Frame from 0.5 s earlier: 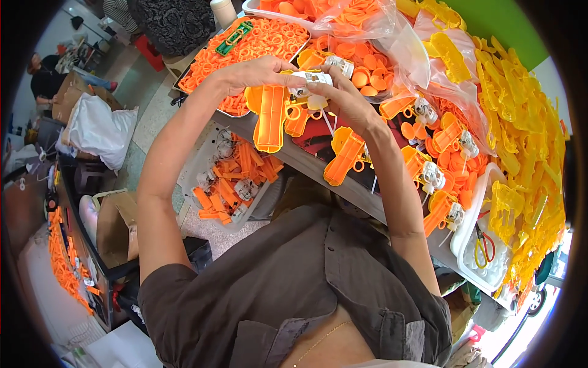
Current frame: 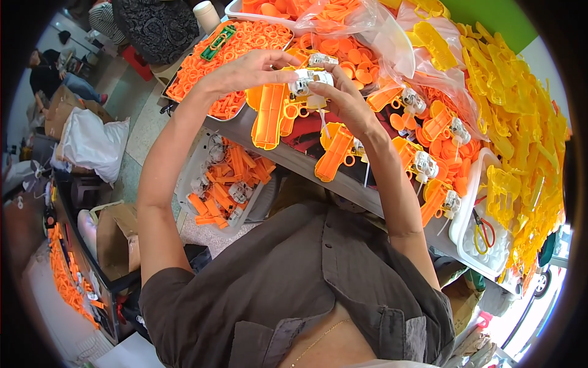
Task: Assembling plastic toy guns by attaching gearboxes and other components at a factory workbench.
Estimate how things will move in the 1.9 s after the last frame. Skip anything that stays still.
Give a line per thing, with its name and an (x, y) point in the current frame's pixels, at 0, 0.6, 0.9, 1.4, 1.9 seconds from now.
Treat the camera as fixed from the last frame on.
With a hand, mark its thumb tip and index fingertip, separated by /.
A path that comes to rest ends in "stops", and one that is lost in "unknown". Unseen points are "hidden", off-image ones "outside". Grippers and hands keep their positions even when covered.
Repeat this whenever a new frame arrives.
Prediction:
yellow and orange toy gun with white gearbox: (277, 101) (303, 74) (308, 84) (236, 45) (250, 47)
left hand: (294, 76)/(299, 68) (308, 62)/(317, 67) (326, 59)/(332, 63) (253, 31)/(251, 24) (244, 29)/(237, 20)
right hand: (313, 83)/(313, 70) (378, 61)/(337, 61) (377, 66)/(341, 64) (349, 85)/(328, 85) (332, 92)/(316, 93)

